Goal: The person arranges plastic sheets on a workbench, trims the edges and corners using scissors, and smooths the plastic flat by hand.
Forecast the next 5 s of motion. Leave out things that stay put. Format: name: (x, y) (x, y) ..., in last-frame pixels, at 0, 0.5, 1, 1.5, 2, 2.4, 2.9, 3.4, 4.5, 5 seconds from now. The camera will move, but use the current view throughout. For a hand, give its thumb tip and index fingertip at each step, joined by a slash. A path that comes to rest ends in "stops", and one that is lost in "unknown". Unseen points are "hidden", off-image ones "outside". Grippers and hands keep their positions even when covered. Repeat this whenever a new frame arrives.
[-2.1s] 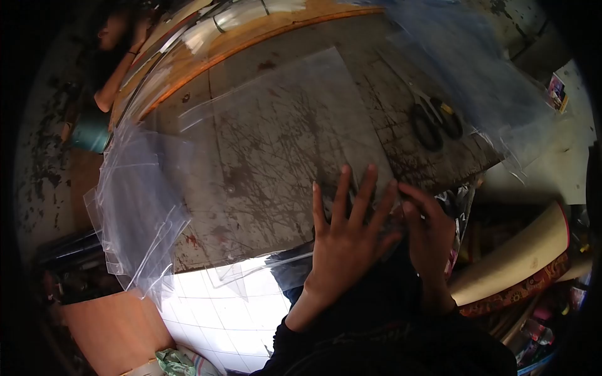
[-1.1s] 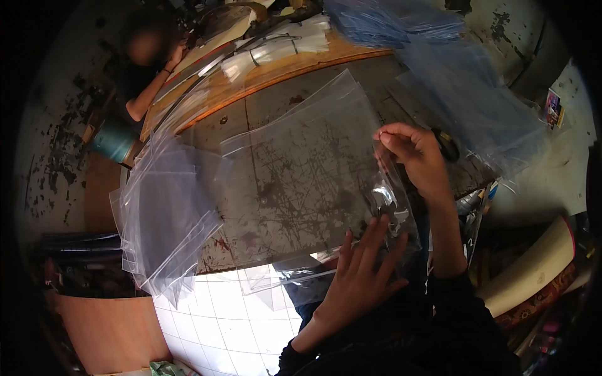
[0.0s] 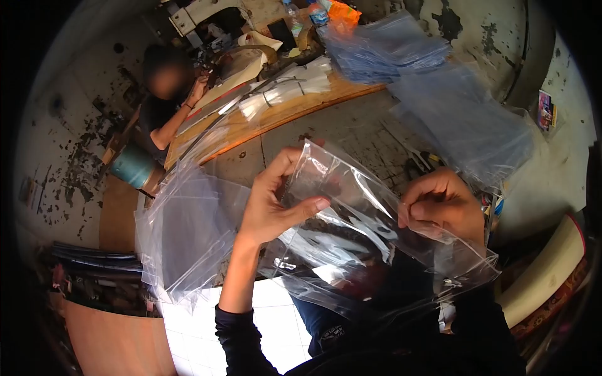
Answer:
clear plastic bag: (362, 244) (241, 170) (299, 210) (303, 213) (307, 212) (308, 212) (310, 215) (311, 216) (318, 212) (317, 216)
black-handled scissors: (414, 158) (414, 158) (421, 170) (424, 242) (400, 267) stops
left hand: (330, 205)/(318, 160) (100, 150)/(97, 155) (363, 270)/(360, 269) (365, 266)/(371, 240) (369, 271)/(379, 246) (369, 269)/(380, 246) (379, 276)/(386, 253) (386, 274)/(386, 250) (373, 226)/(361, 196) (370, 238)/(362, 205)
right hand: (410, 213)/(398, 223) (414, 159)/(417, 146) (425, 179)/(429, 163) (421, 285)/(418, 254) (398, 296)/(393, 287) (392, 288)/(392, 279) (390, 285)/(389, 271) (389, 288)/(389, 273) (399, 293)/(393, 280) (394, 288)/(389, 273)

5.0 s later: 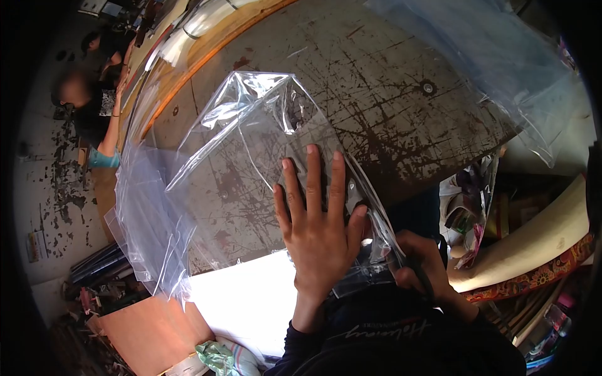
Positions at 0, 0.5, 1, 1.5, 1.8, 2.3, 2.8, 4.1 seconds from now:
clear plastic bag: (268, 186) (264, 185) (262, 184) (261, 186) (262, 187) (263, 193) (265, 193) (269, 205)
black-handled scissors: (395, 244) (397, 216) (400, 215) (406, 233) (414, 245) (414, 242) (409, 235) (405, 248)
left hand: (353, 205)/(335, 156) (353, 205)/(329, 170) (351, 205)/(332, 177) (345, 205)/(341, 178) (344, 206)/(342, 179) (352, 215)/(351, 183) (357, 223)/(355, 192) (356, 290)/(367, 255)
right hand: (388, 281)/(383, 250) (435, 242)/(394, 241) (437, 243)/(401, 245) (400, 279)/(404, 249) (406, 287)/(411, 260) (405, 282)/(418, 254) (401, 275)/(407, 254) (396, 294)/(400, 266)

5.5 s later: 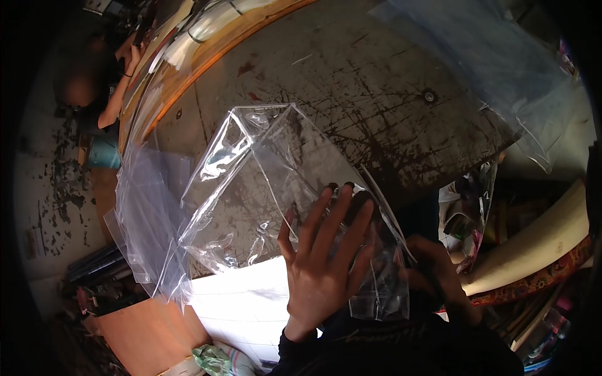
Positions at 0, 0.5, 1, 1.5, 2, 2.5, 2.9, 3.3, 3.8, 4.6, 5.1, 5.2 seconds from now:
clear plastic bag: (280, 205) (282, 201) (281, 199) (280, 197) (280, 195) (279, 195) (278, 195) (283, 197) (281, 197) (288, 201) (291, 212) (287, 206)
black-handled scissors: (403, 244) (404, 243) (406, 244) (408, 245) (407, 244) (407, 242) (404, 239) (401, 235) (401, 234) (396, 229) stops
left hand: (369, 249)/(365, 206) (364, 231)/(365, 203) (366, 231)/(366, 203) unknown
right hand: (395, 276)/(397, 259) (397, 275)/(401, 259) (396, 278)/(402, 263) (398, 279)/(402, 261) (400, 276)/(403, 257) (396, 277)/(403, 258) (392, 273)/(398, 253) (389, 269)/(394, 249) (392, 267)/(396, 247) (381, 266)/(383, 229) (381, 263)/(386, 236) (383, 269)/(386, 240)

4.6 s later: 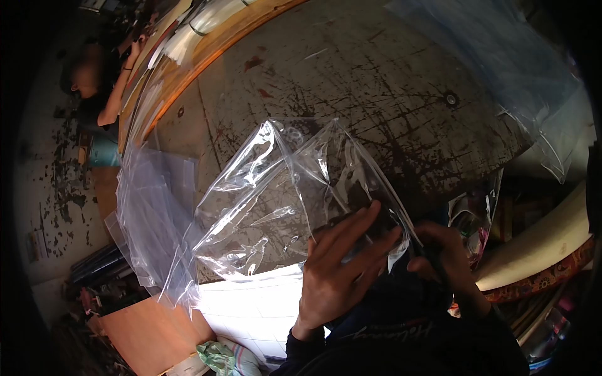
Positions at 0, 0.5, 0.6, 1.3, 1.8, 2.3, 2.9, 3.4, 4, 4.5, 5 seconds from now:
clear plastic bag: (303, 207) (311, 223) (306, 215) (306, 224) (302, 228) (295, 225) (299, 223) (295, 221) (295, 222) (301, 229) (304, 222)
black-handled scissors: (414, 235) (410, 235) (411, 239) (414, 248) (409, 240) (414, 234) (416, 235) (413, 237) (411, 236) (469, 217) (452, 219)
left hand: (374, 264)/(393, 233) (301, 129)/(298, 100) (311, 135)/(308, 115) (327, 146)/(326, 139) (333, 143)/(338, 136) (324, 148)/(337, 111) (322, 149)/(340, 121) (319, 147)/(338, 119) (319, 145)/(336, 115) (323, 148)/(334, 138) (304, 118)/(308, 114)
right hand: (399, 273)/(400, 234) (398, 269)/(402, 241) (401, 276)/(403, 245) (402, 294)/(409, 250) (391, 277)/(403, 236) (396, 272)/(410, 231) (393, 271)/(410, 233) (394, 280)/(407, 234) (390, 275)/(405, 234) (462, 254)/(444, 211) (417, 261)/(429, 236)

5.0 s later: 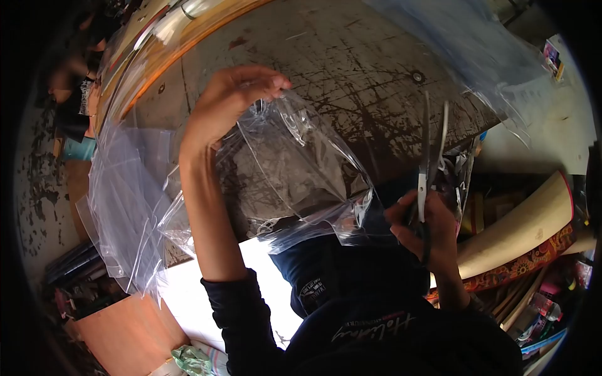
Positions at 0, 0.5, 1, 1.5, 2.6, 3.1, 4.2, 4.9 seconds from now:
clear plastic bag: (277, 179) (277, 179) (279, 169) (266, 165) (256, 170) (269, 164) (262, 155) (267, 160)
black-handled scissors: (423, 183) (414, 193) (445, 174) (435, 170) (462, 153) (460, 137) (426, 185) (443, 159)
left hand: (282, 83)/(285, 83) (282, 80)/(284, 84) (296, 7)/(284, 1) (284, 212)/(255, 162) (355, 192)/(362, 137) (442, 155)/(396, 98) (385, 137)/(389, 103) (404, 171)/(380, 118)
right hand: (393, 228)/(402, 201) (389, 232)/(398, 205) (407, 209)/(417, 180) (403, 193)/(415, 169) (424, 183)/(436, 157) (454, 174)/(451, 155) (401, 231)/(416, 200) (414, 209)/(446, 150)

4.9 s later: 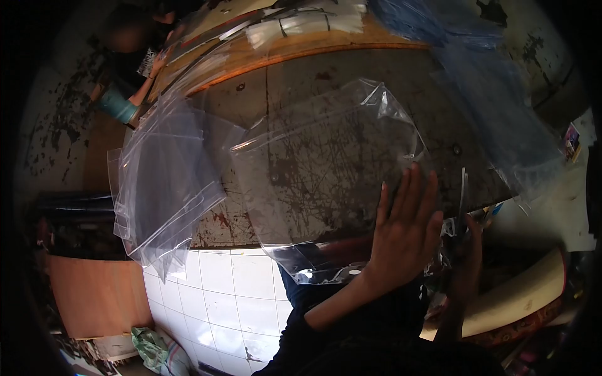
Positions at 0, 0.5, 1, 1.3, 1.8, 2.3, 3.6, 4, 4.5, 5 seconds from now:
clear plastic bag: (334, 183) (340, 180) (340, 178) (341, 179) (340, 177) (339, 183) (363, 197) (340, 154) (333, 131) (354, 159)
black-handled scissors: (462, 216) (475, 235) (493, 231) (487, 222) (462, 204) (462, 217) (499, 189) (447, 84) (435, 114) (450, 164)
left hand: (435, 218)/(427, 175) (450, 223)/(440, 173) (411, 233)/(417, 185) (407, 233)/(417, 185) (392, 227)/(410, 185) (397, 231)/(405, 184) (351, 196)/(322, 153) (260, 185)/(251, 177) (255, 186)/(254, 179) (341, 291)/(362, 270)
right hand: (432, 252)/(465, 211) (445, 257)/(451, 242) (452, 263)/(464, 234) (445, 245)/(461, 220) (439, 235)/(452, 213) (440, 247)/(459, 222) (483, 229)/(501, 200) (460, 125)/(467, 95) (423, 165)/(433, 124) (428, 192)/(445, 152)

